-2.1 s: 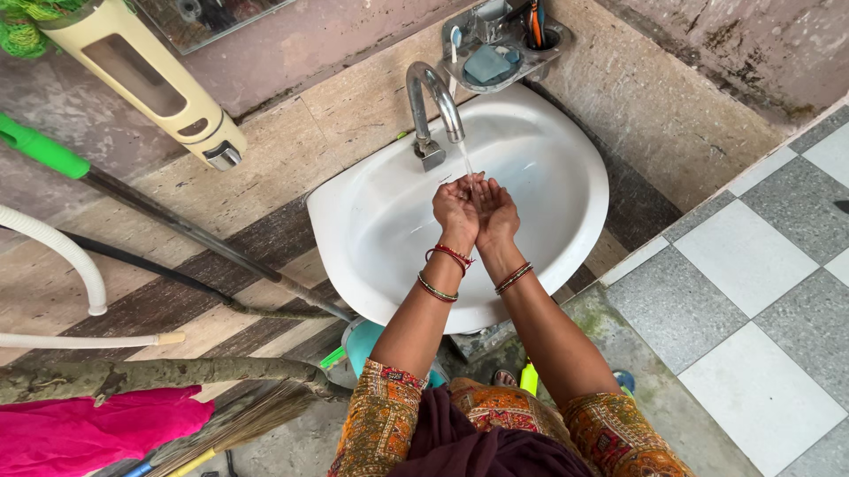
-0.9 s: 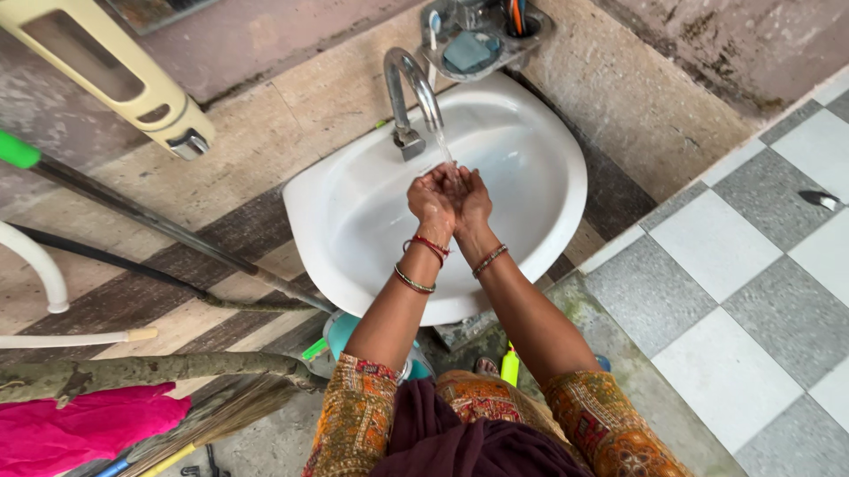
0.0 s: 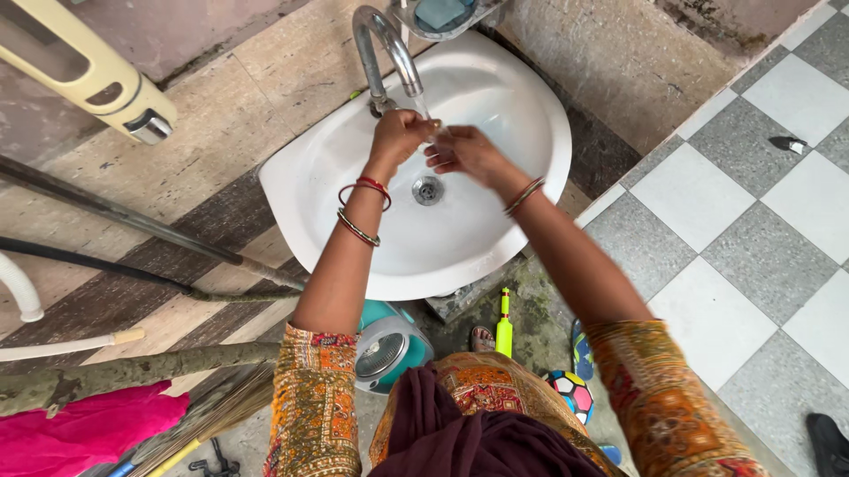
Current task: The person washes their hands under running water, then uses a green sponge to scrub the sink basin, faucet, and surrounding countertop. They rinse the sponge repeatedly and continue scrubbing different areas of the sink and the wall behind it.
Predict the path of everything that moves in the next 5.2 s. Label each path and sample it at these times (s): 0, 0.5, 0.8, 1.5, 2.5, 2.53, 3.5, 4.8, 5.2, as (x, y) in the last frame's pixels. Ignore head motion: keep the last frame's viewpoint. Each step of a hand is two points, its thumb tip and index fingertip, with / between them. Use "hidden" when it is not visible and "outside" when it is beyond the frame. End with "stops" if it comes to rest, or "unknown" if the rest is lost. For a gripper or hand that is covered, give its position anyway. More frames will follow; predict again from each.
chrome swivel faucet spout: (379, 25) (379, 25) (379, 25) (379, 25) (358, 24) (354, 23) (294, 29) (358, 19) (375, 12)
left hand: (435, 128)/(426, 135) (412, 126)/(419, 120) (421, 103)/(437, 94) (404, 115)/(416, 115) (311, 165)/(325, 157) (298, 169)/(313, 160) (253, 185)/(265, 175) (299, 192)/(320, 186) (330, 169)/(352, 167)
right hand: (441, 130)/(431, 142) (457, 120)/(442, 118) (464, 103)/(449, 100) (508, 44)/(491, 52) (400, 68)/(369, 45) (396, 68)/(363, 44) (289, 72)/(288, 27) (387, 80)/(374, 49) (428, 56)/(414, 12)

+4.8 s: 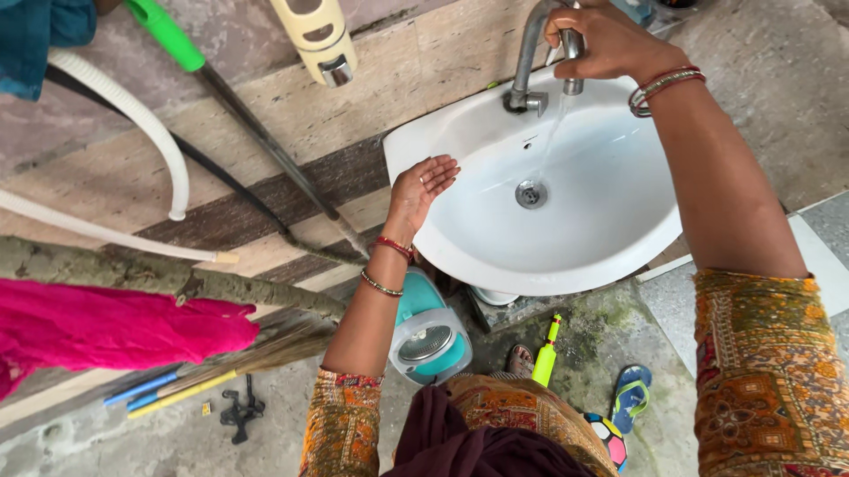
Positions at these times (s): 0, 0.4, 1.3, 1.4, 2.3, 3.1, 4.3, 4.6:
chrome swivel faucet spout: (547, 11) (559, 9) (566, 4) (564, 9) (538, 36) stops
left hand: (429, 159)/(446, 160) (465, 146)/(484, 150) (508, 134)/(526, 138) (509, 134)/(527, 139) (535, 149)/(546, 154) (512, 156)/(524, 159) (572, 170)/(563, 178) (569, 122)/(559, 125)
right hand: (558, 76)/(558, 42) (602, 63)/(605, 17) (623, 26)/outside (618, 38)/outside (570, 67)/(562, 77) (544, 129)/(541, 110) (596, 56)/(600, 49) (610, 37)/(640, 17)

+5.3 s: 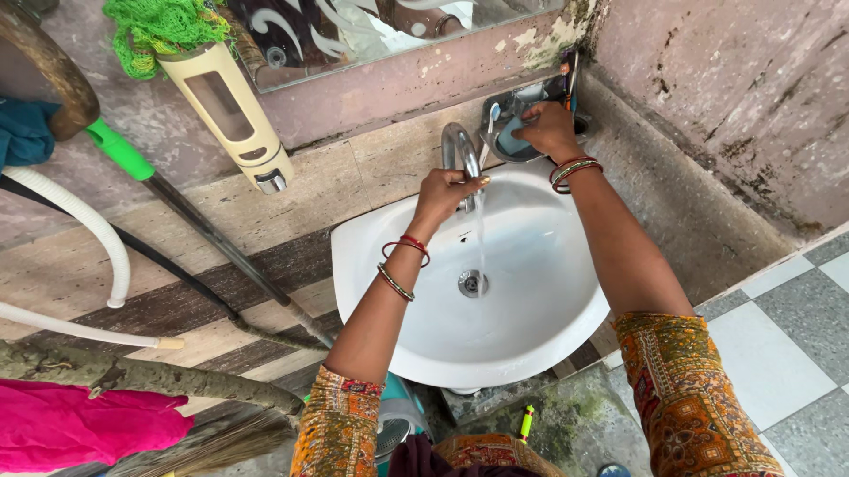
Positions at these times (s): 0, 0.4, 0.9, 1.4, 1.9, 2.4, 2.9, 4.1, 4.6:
blue soap bar: (515, 135) (552, 66) (533, 82) stops
orange and black toothbrush: (568, 87) (568, 87) (568, 87) (570, 97) (598, 79) stops
left hand: (484, 182)/(476, 189) (511, 181)/(502, 183) (511, 183)/(498, 190) (509, 183)/(497, 190) (508, 183)/(498, 189) (512, 181)/(503, 185) (500, 190)/(494, 192) stops
right hand: (514, 136)/(525, 123) (556, 71)/(568, 51) (537, 81)/(530, 63) (567, 72)/(576, 60) (569, 102)/(593, 84) (547, 130)/(544, 122) (550, 139)/(542, 127) (537, 131)/(533, 123) (539, 145)/(523, 128)

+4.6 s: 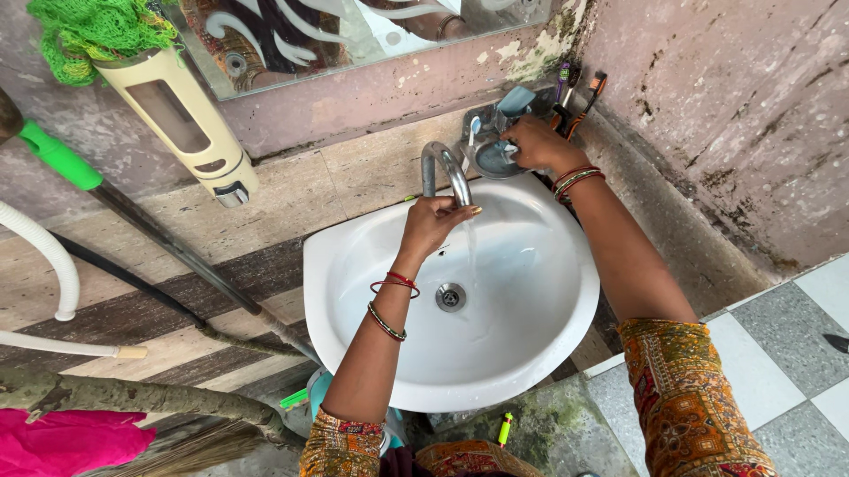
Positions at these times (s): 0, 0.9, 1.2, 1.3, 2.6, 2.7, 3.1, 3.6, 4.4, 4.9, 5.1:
green mesh scrubber: (96, 32) (96, 32) (96, 32) (96, 32) hidden hidden (440, 266) (457, 261) (454, 262) (540, 133) (527, 124)
right hand: (520, 160)/(505, 141) (517, 147)/(511, 136) (512, 152)/(509, 139) (512, 155)/(510, 141) (431, 257)/(435, 270) (435, 255)/(438, 263) (456, 239)/(443, 237) (470, 230)/(454, 235) (454, 248)/(463, 236) (538, 132)/(553, 102) (526, 136)/(536, 112)

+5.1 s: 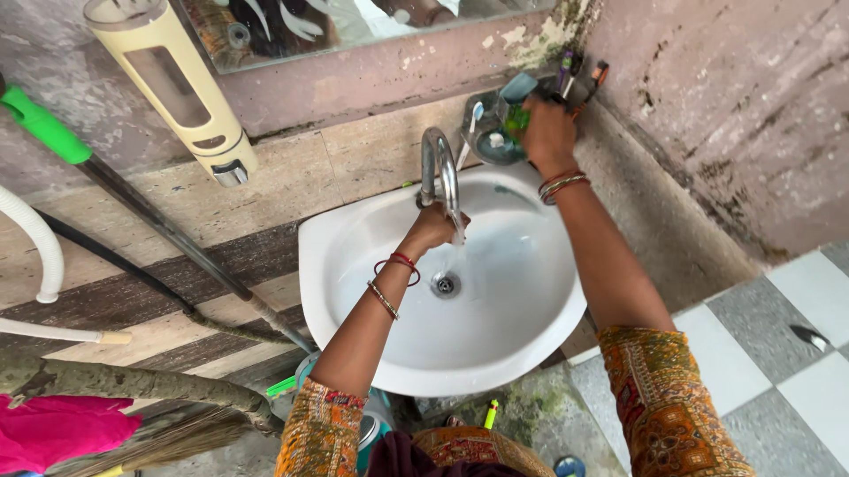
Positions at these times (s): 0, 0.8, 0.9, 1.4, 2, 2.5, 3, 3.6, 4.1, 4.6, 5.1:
green mesh scrubber: (517, 119) (506, 139) (491, 136) (490, 152) (495, 135) (485, 146) (490, 160) (506, 204) (533, 203) (522, 198) (494, 199)
left hand: (465, 224)/(463, 225) (465, 202)/(469, 190) (473, 199)/(476, 186) (458, 236)/(457, 235) (447, 247)/(449, 254) (465, 262)/(470, 262) (473, 259)/(473, 270) (435, 218)/(433, 209) (436, 208)/(438, 209) (433, 206)/(438, 209) (434, 201)/(438, 205)
right hand: (516, 132)/(526, 108) (507, 149)/(499, 128) (503, 150)/(497, 128) (504, 161)/(493, 138) (511, 152)/(500, 131) (504, 159)/(489, 134) (501, 169)/(487, 152) (512, 214)/(510, 194) (530, 209)/(545, 190) (519, 204)/(532, 189) (492, 213)/(502, 199)

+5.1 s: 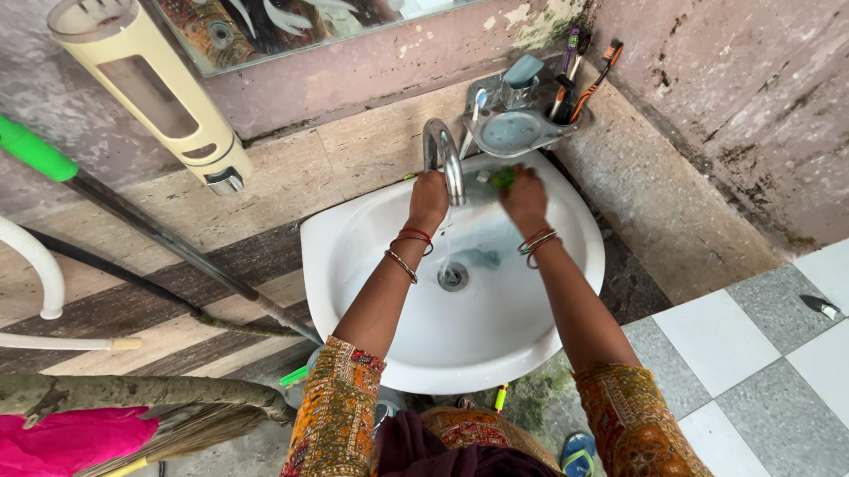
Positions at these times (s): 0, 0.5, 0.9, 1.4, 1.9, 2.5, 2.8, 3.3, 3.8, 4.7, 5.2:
green mesh scrubber: (503, 179) (477, 191) (466, 186) (499, 177) (531, 167) (520, 164) (570, 280) (504, 262) (500, 273) (488, 187) (468, 218)
left hand: (439, 184)/(444, 187) (426, 207)/(432, 198) (443, 220)/(446, 215) (452, 233)/(456, 228) (468, 248)/(466, 245) (473, 253)/(473, 245) (446, 258)/(449, 249) (430, 225)/(435, 213) (446, 178)/(448, 187) (420, 200)/(418, 203) (381, 223)/(380, 228)
right hand: (500, 192)/(509, 177) (490, 201)/(473, 188) (485, 196)/(463, 182) (509, 151)/(506, 142) (532, 182)/(532, 166) (519, 183)/(508, 169) (537, 286)/(545, 277) (495, 274)/(500, 272) (506, 274)/(503, 273) (491, 202)/(483, 186) (470, 216)/(462, 204)

